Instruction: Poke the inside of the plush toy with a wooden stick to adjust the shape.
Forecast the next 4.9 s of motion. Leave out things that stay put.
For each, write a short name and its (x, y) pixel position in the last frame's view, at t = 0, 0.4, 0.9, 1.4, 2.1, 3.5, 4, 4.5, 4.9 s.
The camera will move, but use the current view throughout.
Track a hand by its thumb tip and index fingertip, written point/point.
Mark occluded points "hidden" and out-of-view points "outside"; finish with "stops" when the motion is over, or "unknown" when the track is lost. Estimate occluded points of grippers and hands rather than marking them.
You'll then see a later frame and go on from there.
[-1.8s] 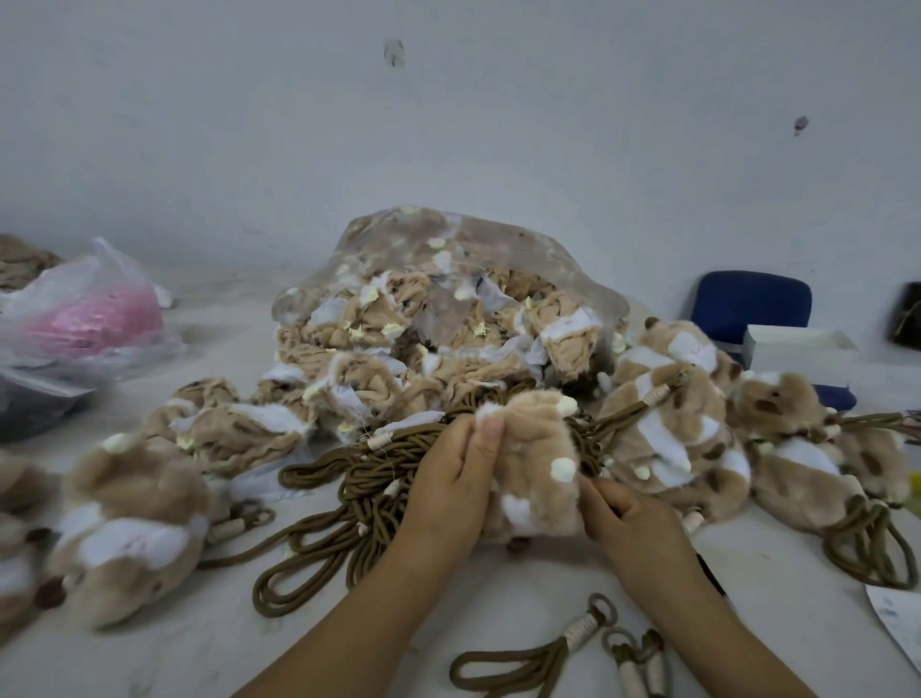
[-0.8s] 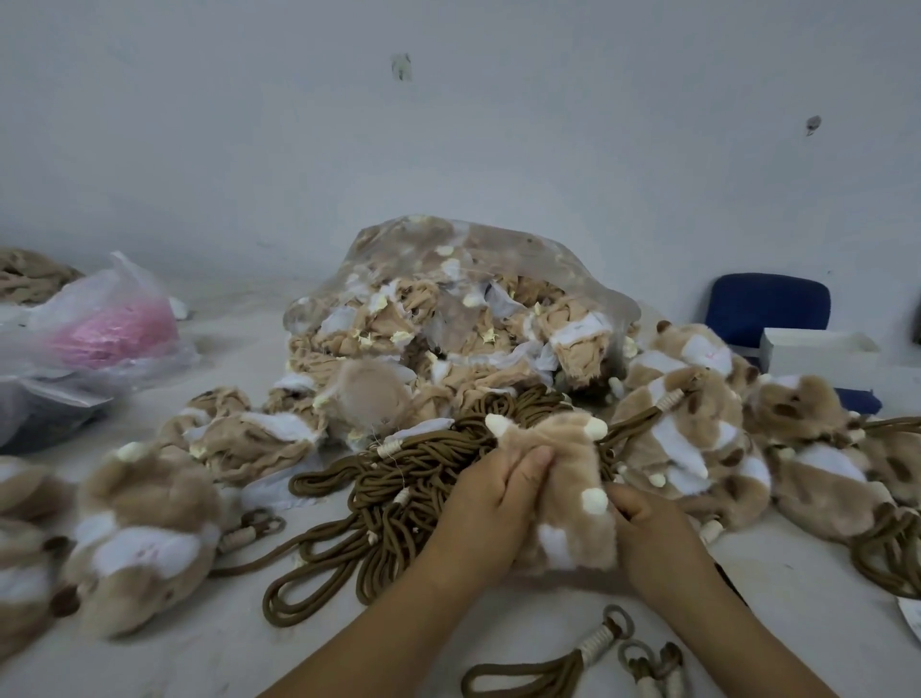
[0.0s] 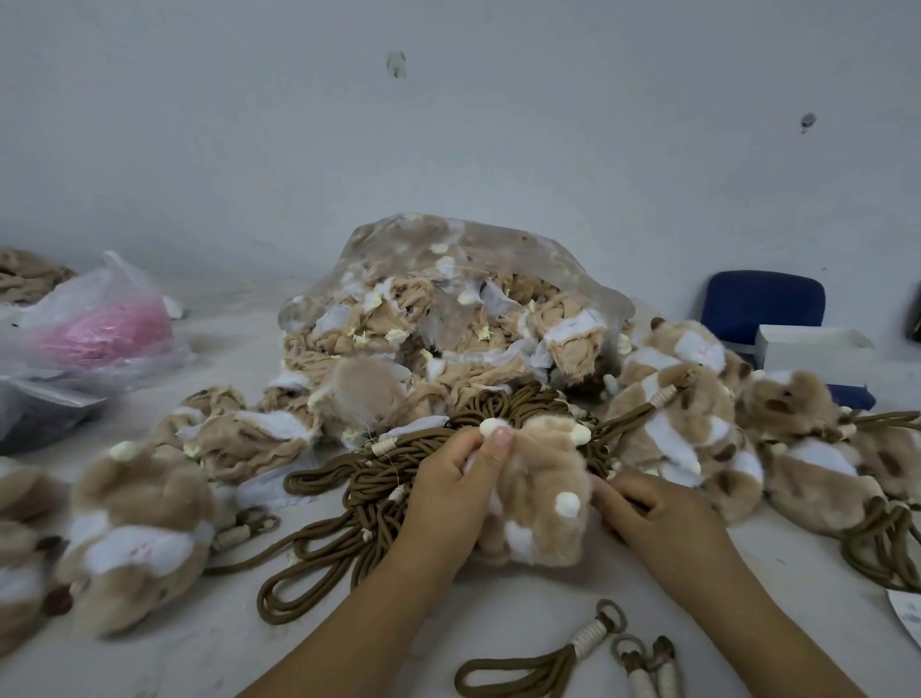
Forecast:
thin wooden stick: (635, 505) (635, 503) (617, 511) (613, 482) (600, 475) hidden hidden hidden hidden
left hand: (504, 432)/(508, 472) (509, 432)/(523, 463) (501, 428)/(534, 450) (492, 421)/(519, 440) (492, 420)/(524, 442) (512, 434)/(538, 444) (478, 417)/(515, 420) (500, 424)/(523, 461) (508, 434)/(529, 453)
right hand: (596, 483)/(624, 525) (590, 482)/(629, 530) (577, 490)/(584, 529) (587, 477)/(590, 490) (593, 464)/(589, 495) (579, 485)/(567, 498) (593, 478)/(587, 499) (590, 479)/(586, 506) (585, 480)/(585, 511)

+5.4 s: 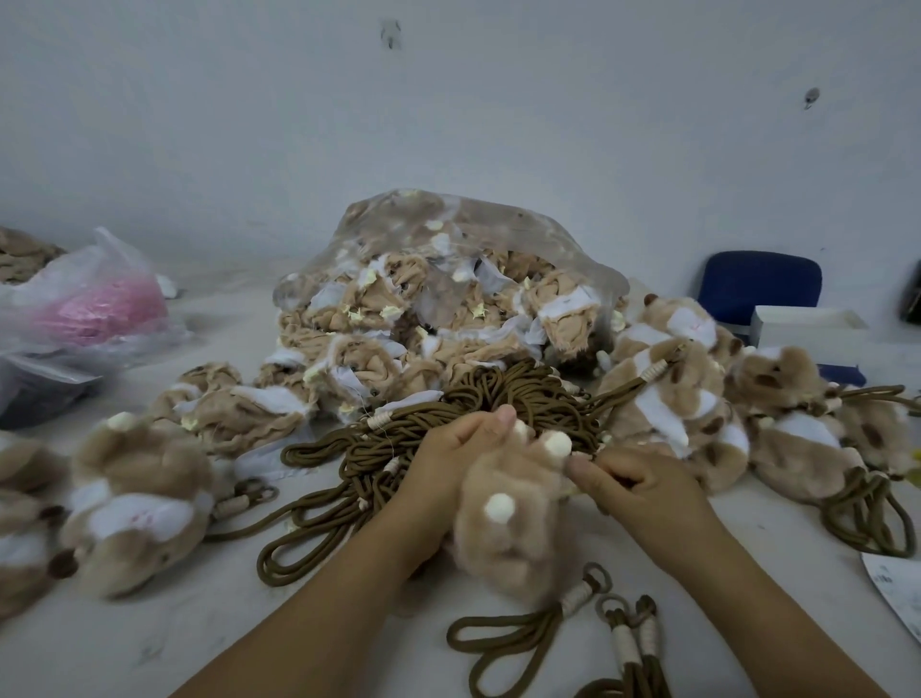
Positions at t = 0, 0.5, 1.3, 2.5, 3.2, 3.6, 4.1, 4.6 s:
tan and white plush toy: (515, 511) (568, 445) (540, 441) (536, 443) (540, 442) (522, 429) (528, 433) (543, 437)
thin wooden stick: (590, 461) (616, 444) (598, 459) (582, 452) (579, 446) (577, 442) (579, 445) hidden
left hand: (513, 410)/(530, 438) (566, 464)/(548, 418) (499, 435)/(513, 388) (495, 415)/(496, 420) (509, 425)/(498, 390) (479, 415)/(468, 388) (487, 413)/(485, 408) (493, 418)/(497, 414)
right hand: (573, 463)/(606, 508) (627, 416)/(607, 466) (621, 431)/(635, 493) (586, 451)/(613, 490) (584, 448)/(604, 485) (590, 446)/(612, 481) (591, 446)/(622, 487) (592, 448)/(620, 487)

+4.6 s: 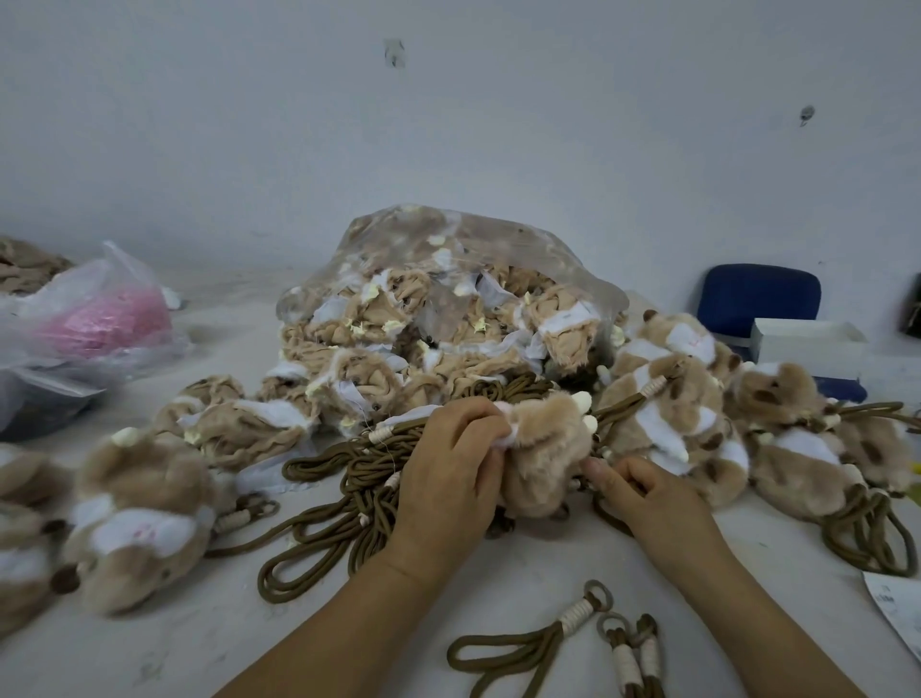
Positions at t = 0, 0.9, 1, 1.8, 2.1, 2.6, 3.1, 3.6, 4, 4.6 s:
tan and white plush toy: (544, 453) (548, 460) (550, 457) (529, 461) (530, 466) (539, 463) (556, 449) (534, 456) (526, 482) (524, 479)
left hand: (493, 434)/(498, 430) (502, 435)/(514, 417) (502, 438)/(512, 411) (490, 434)/(502, 428) (494, 433)/(507, 430) (502, 431)/(514, 424) (539, 464)/(568, 450) (491, 406)/(488, 411) (505, 426)/(526, 439) (492, 415)/(528, 435)
right hand: (592, 465)/(621, 503) (588, 468)/(603, 499) (588, 465)/(606, 498) (592, 466)/(622, 505) (591, 465)/(621, 505) (593, 459)/(616, 499) (580, 457)/(606, 504) (590, 457)/(592, 493) (574, 472)/(567, 486) (573, 472)/(573, 500)

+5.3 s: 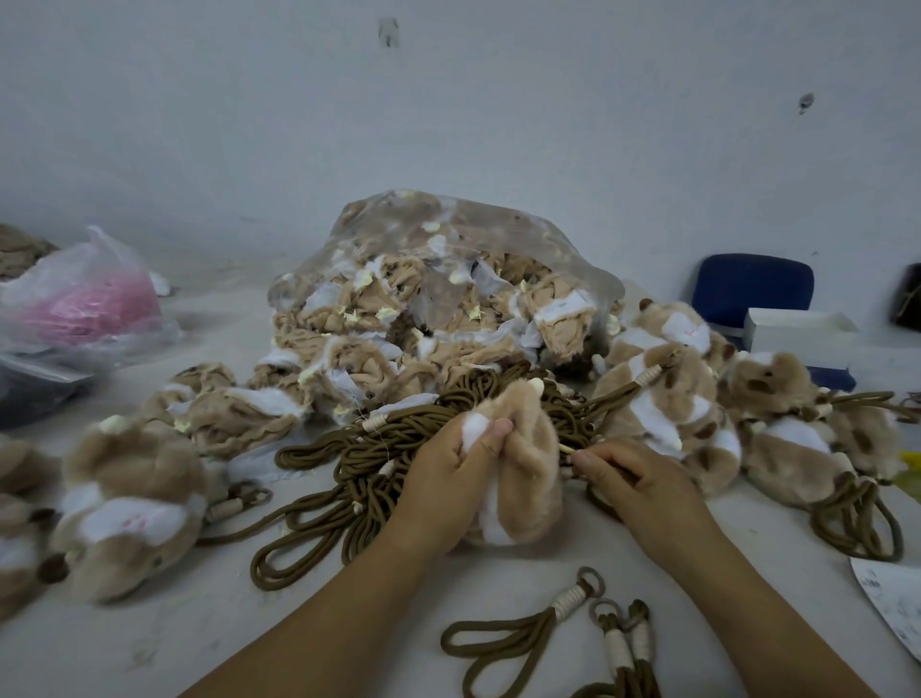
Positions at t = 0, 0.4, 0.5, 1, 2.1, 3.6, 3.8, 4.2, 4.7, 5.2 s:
tan and white plush toy: (514, 465) (510, 473) (513, 475) (548, 427) (551, 461) (557, 464) (557, 437) (558, 418) (553, 401) (557, 404)
thin wooden stick: (568, 450) (568, 454) (568, 456) (595, 430) (592, 450) hidden hidden hidden hidden hidden
left hand: (503, 418)/(517, 431) (483, 404)/(517, 428) (488, 403)/(513, 434) (530, 374)/(535, 399) (526, 410)/(553, 430) (537, 403)/(546, 446) (547, 396)/(545, 410) (521, 390)/(524, 390) (509, 383)/(533, 365) (540, 389)/(544, 368)
right hand: (577, 455)/(572, 469) (578, 456)/(574, 472) (579, 458)/(574, 473) (606, 435)/(600, 452) (592, 451)/(589, 466) (587, 454)/(582, 470) (593, 441)/(585, 459) (601, 425)/(591, 440) (596, 437)/(597, 470) (595, 437)/(597, 468)

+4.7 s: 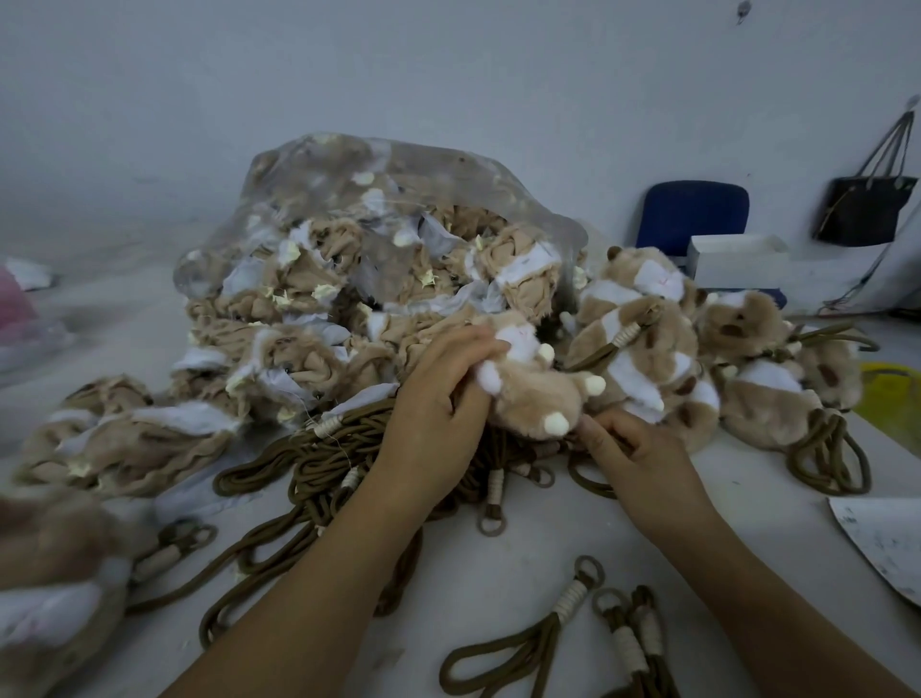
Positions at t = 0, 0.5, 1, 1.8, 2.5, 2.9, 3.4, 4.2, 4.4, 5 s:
tan and white plush toy: (532, 386) (539, 392) (536, 424) (536, 418) (542, 424) (547, 419) (546, 422) (514, 410) (516, 412) (524, 419)
thin wooden stick: hidden hidden hidden (587, 417) hidden hidden hidden (572, 403) (572, 402) (578, 409)
left hand: (481, 370)/(506, 346) (518, 377)/(520, 352) (530, 389)/(540, 375) (515, 389)/(520, 375) (503, 362)/(538, 381) (525, 372)/(532, 373) (521, 385)/(533, 372) (482, 346)/(509, 352) (479, 350)/(505, 365) (490, 353)/(517, 380)
right hand: (582, 419)/(583, 449) (579, 417)/(584, 450) (588, 414)/(580, 449) (595, 417)/(583, 434) (597, 418)/(583, 432) (596, 412)/(587, 423) (602, 410)/(591, 420) (598, 413)/(589, 429) (596, 412)/(587, 432) (597, 415)/(593, 443)

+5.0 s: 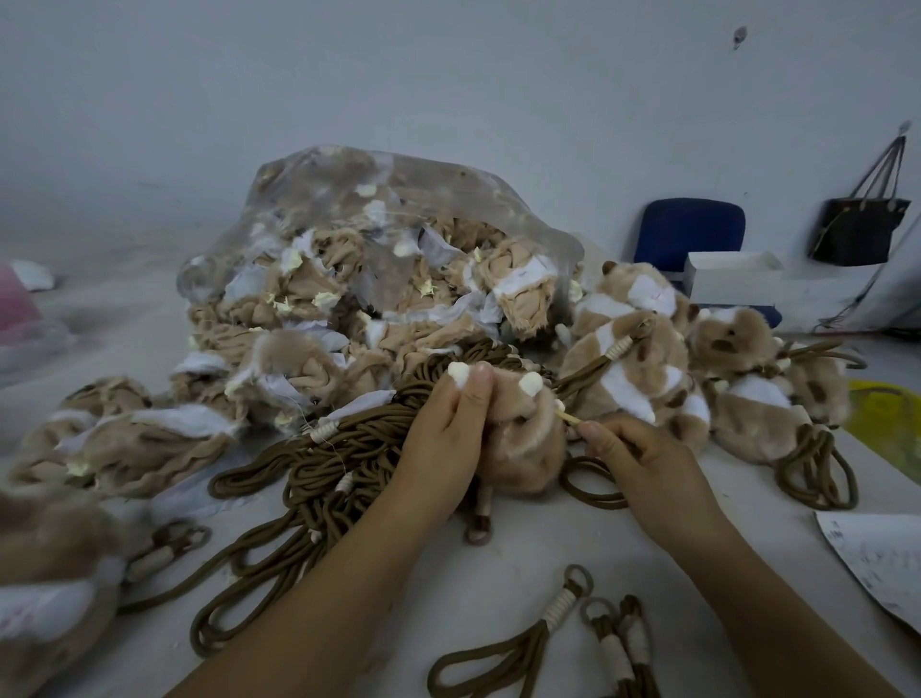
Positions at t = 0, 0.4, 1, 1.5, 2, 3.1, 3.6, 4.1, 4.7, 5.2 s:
tan and white plush toy: (517, 427) (514, 432) (513, 425) (518, 422) (516, 411) (502, 410) stops
thin wooden stick: (570, 419) (576, 414) (574, 412) (573, 414) (563, 421) (543, 427) (537, 433) (549, 425) stops
left hand: (485, 362)/(511, 390) (486, 361)/(522, 383) (472, 347)/(516, 362) (466, 347)/(499, 357) (448, 346)/(487, 346) (445, 349)/(459, 334) (453, 359)/(463, 343) (440, 345)/(468, 345) (453, 358)/(462, 341) (447, 348)/(472, 329)
right hand: (589, 425)/(584, 453) (598, 420)/(591, 437) (596, 422)/(589, 440) (594, 421)/(591, 446) (586, 429)/(588, 473) (571, 437)/(574, 481) (562, 443)/(566, 489) (569, 437)/(573, 469) (560, 442)/(555, 483) (569, 436)/(569, 480)

